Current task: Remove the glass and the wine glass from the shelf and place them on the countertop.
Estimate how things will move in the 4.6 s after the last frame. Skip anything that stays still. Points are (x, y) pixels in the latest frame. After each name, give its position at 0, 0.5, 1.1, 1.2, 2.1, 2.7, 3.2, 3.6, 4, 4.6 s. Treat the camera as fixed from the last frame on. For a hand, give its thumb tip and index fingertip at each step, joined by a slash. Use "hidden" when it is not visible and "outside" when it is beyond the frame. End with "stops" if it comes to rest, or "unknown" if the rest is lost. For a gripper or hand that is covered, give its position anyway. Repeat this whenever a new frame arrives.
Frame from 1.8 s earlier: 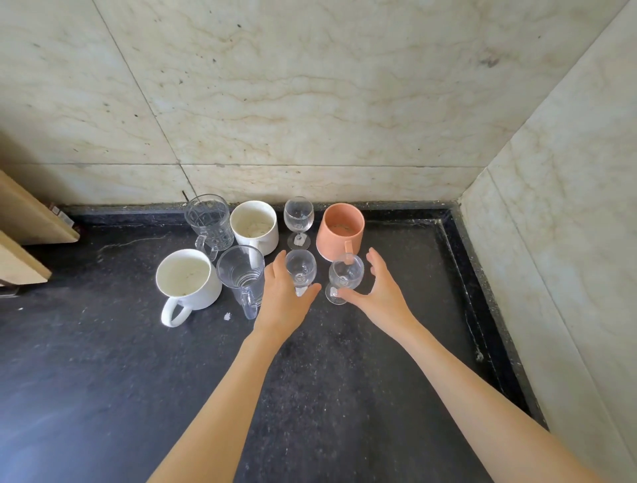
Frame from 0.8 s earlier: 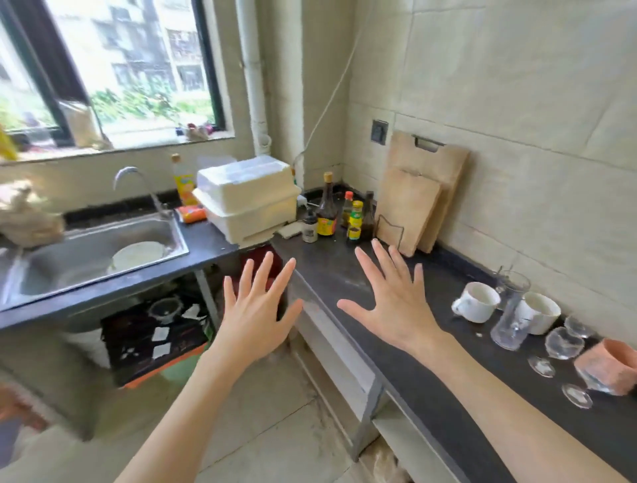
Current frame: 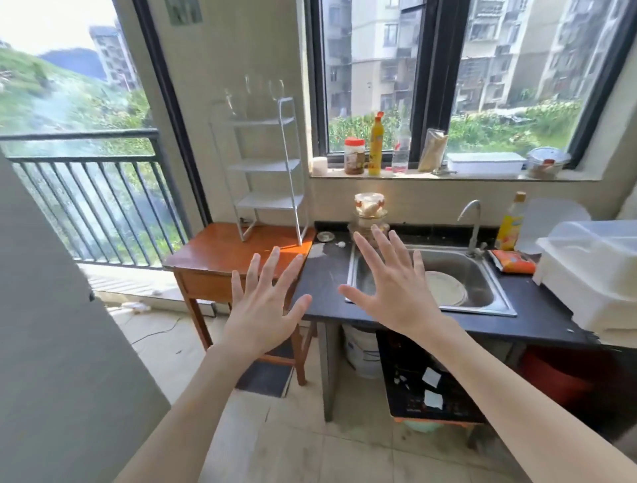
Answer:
ribbed clear glass mug: (236, 104) (236, 104) (236, 104) (236, 104) (233, 100) (217, 94) (228, 96) (289, 122) (422, 180) outside
large clear wine glass: (256, 97) (256, 97) (256, 97) (256, 97) (255, 95) (241, 88) (255, 92) (320, 120) (488, 195) hidden
left hand: (307, 290)/(299, 246) (237, 179)/(228, 153) (216, 123)/(209, 106) (213, 110)/(207, 95) (230, 96)/(234, 102) (211, 89)/(209, 95) (219, 91)/(216, 101) (278, 118)/(269, 124) (404, 166)/(389, 174) outside
right hand: (339, 284)/(355, 228) (260, 173)/(267, 139) (232, 114)/(242, 92) (230, 106)/(242, 87) (244, 90)/(260, 90) (228, 80)/(246, 77) (237, 81)/(264, 73) (299, 107)/(332, 96) (453, 166)/(531, 155) unknown

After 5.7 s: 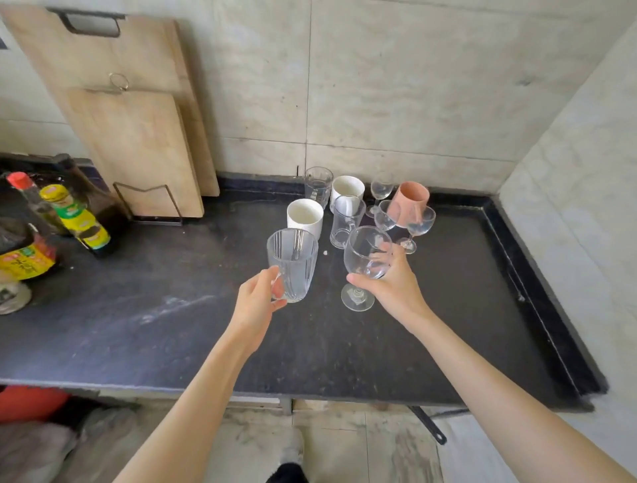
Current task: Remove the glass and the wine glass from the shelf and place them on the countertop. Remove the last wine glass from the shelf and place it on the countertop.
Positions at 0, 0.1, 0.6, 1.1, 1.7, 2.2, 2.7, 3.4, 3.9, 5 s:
ribbed clear glass mug: (293, 263) (293, 261) (294, 249) (297, 251) (292, 254) stops
large clear wine glass: (365, 264) (359, 259) (346, 242) (344, 246) stops
left hand: (272, 271)/(287, 279) (276, 269)/(296, 276) (285, 259)/(289, 275) (287, 267)/(294, 278) (276, 256)/(267, 249) (176, 352)/(130, 278) unknown
right hand: (347, 274)/(375, 243) (343, 268)/(368, 240) (332, 249)/(353, 227) (329, 256)/(349, 232) (333, 273)/(351, 256) (258, 324)/(261, 247) unknown

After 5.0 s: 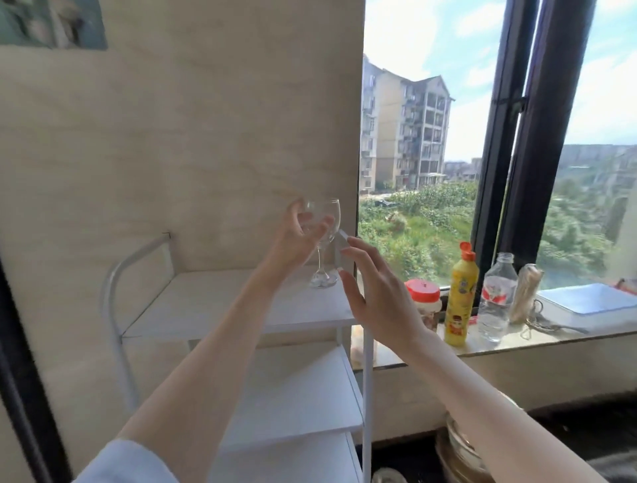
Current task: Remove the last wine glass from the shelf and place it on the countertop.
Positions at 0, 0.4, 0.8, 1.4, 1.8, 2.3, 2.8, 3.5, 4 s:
clear wine glass: (322, 237) (302, 232) (405, 252) hidden hidden hidden hidden hidden hidden
left hand: (331, 216)/(305, 200) (319, 207)/(290, 194) (455, 210)/(412, 204) unknown
right hand: (341, 270)/(340, 255) (332, 273)/(335, 247) (535, 330)/(526, 264) unknown

